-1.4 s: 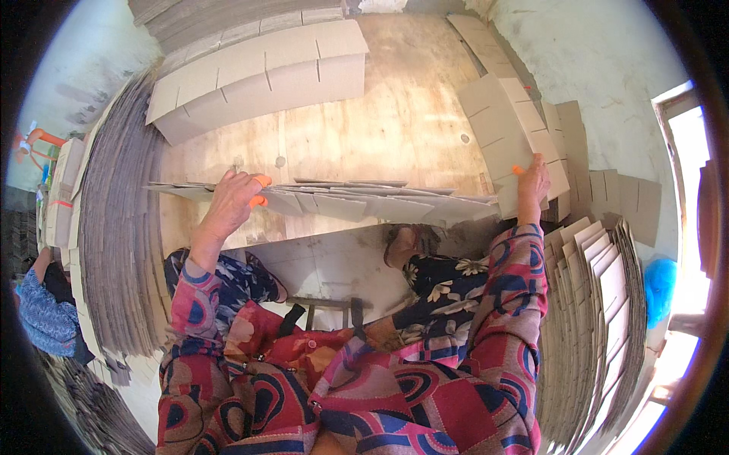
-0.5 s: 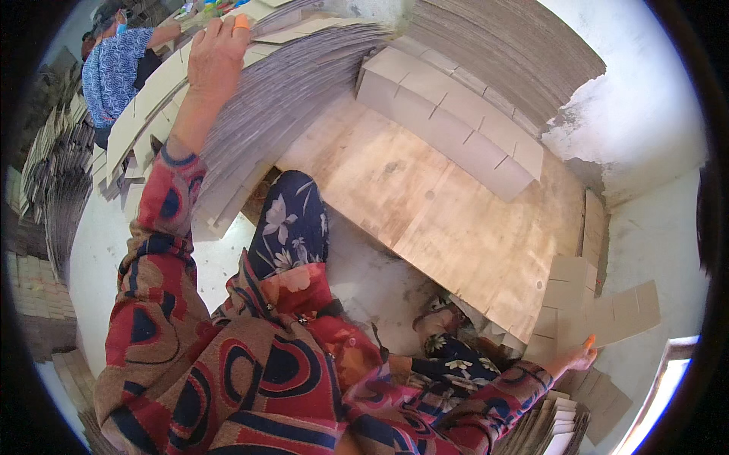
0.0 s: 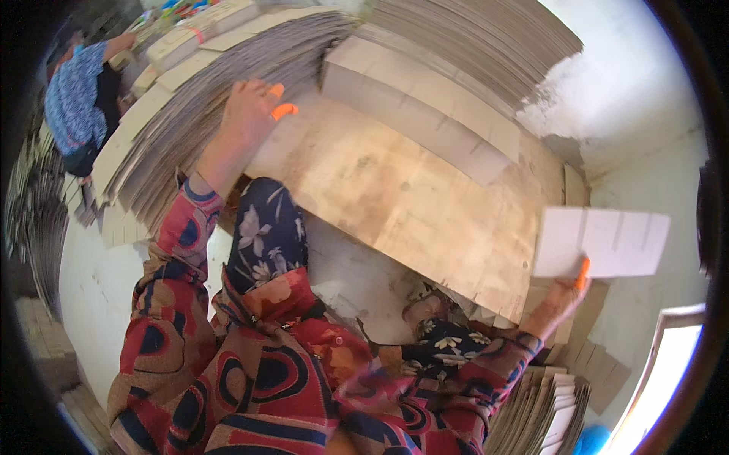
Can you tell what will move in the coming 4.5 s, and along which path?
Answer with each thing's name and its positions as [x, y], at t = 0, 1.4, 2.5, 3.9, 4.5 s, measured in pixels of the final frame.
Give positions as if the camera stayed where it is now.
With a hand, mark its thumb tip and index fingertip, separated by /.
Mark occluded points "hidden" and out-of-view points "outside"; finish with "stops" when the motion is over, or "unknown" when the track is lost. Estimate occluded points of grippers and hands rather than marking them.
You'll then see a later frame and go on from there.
short slotted cardboard strip: [600, 242] [539, 198] [559, 193] [550, 187] [545, 187]
long slotted cardboard strip: [427, 89] [424, 95] [415, 178] [434, 230] [434, 230]
long slotted cardboard strip: hidden hidden [454, 96] [449, 113] [447, 123]
left hand: [290, 111]/[281, 87] [457, 127]/[464, 123] [453, 226]/[472, 206] [468, 138]/[489, 131] [467, 144]/[488, 135]
right hand: [585, 262]/[585, 254] [525, 225]/[522, 210] [517, 228]/[514, 221] [500, 225]/[499, 217] [495, 229]/[492, 221]

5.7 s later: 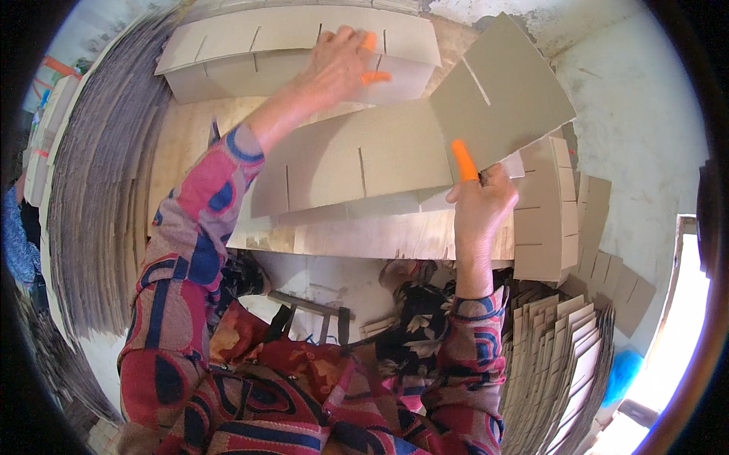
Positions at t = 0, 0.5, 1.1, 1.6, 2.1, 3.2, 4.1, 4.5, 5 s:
short slotted cardboard strip: [496, 100] [496, 101] [492, 88] [489, 83] [495, 73] [439, 187] stops
long slotted cardboard strip: [347, 209] [347, 209] [347, 209] [347, 209] [347, 209] [347, 209] [366, 217] [354, 221] [330, 233]
long slotted cardboard strip: [347, 157] [347, 157] [347, 157] [347, 157] [347, 157] [346, 173] [301, 186] stops
long slotted cardboard strip: [298, 31] [303, 31] [302, 42] [302, 46] [342, 95] [304, 121] [302, 115] stops
short slotted cardboard strip: hidden hidden hidden hidden hidden [558, 198] [575, 197] [582, 178] [514, 156]
short slotted cardboard strip: hidden hidden hidden hidden hidden hidden hidden [568, 224] [465, 177]
left hand: [382, 78]/[368, 51] [346, 45]/[350, 36] [377, 48]/[403, 24] [381, 64]/[404, 36] [417, 150]/[446, 117] [365, 189]/[357, 129] [329, 223]/[326, 191] [314, 219]/[320, 203] [326, 233]/[326, 213]
right hand: [470, 173]/[465, 156] [470, 176]/[465, 161] [457, 162]/[464, 156] [460, 155]/[469, 151] [466, 169]/[469, 169] [545, 221]/[567, 212] [580, 232]/[585, 229] [592, 222]/[588, 223] [538, 204]/[533, 202]

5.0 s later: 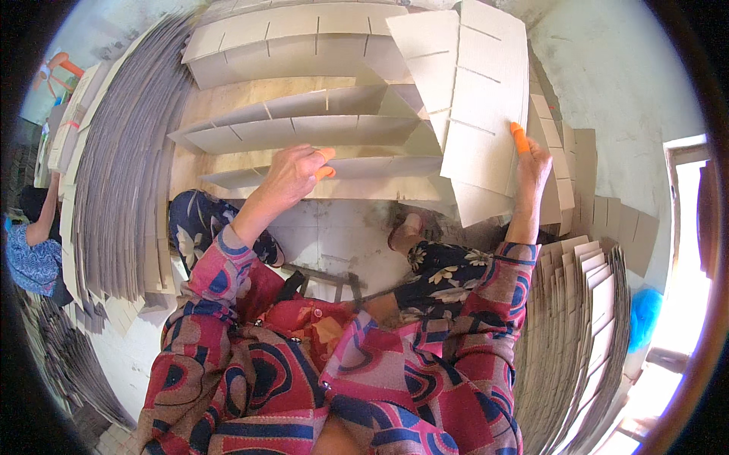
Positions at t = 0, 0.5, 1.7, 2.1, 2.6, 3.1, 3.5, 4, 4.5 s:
short slotted cardboard strip: [487, 100] [496, 97] [390, 112] [387, 114] [377, 116] [372, 116] [365, 120] [363, 130] [364, 132]
short slotted cardboard strip: [442, 108] [440, 105] [440, 105] [440, 105] [440, 105] [440, 105] [440, 105] [440, 105] [459, 116]
left hand: [333, 173]/[331, 155] [334, 175]/[332, 155] [336, 134]/[334, 120] [307, 130]/[308, 124] [314, 122]/[310, 109] [291, 98]/[294, 97] [290, 95]/[293, 94] [297, 95]/[298, 87] [277, 133]/[274, 111]
right hand: [517, 136]/[514, 139] [523, 139]/[525, 129] [423, 138]/[431, 118] [423, 139]/[429, 118] [421, 142]/[425, 117] [414, 149]/[409, 123] [408, 138]/[392, 114] [406, 132]/[410, 122] [490, 135]/[506, 126]

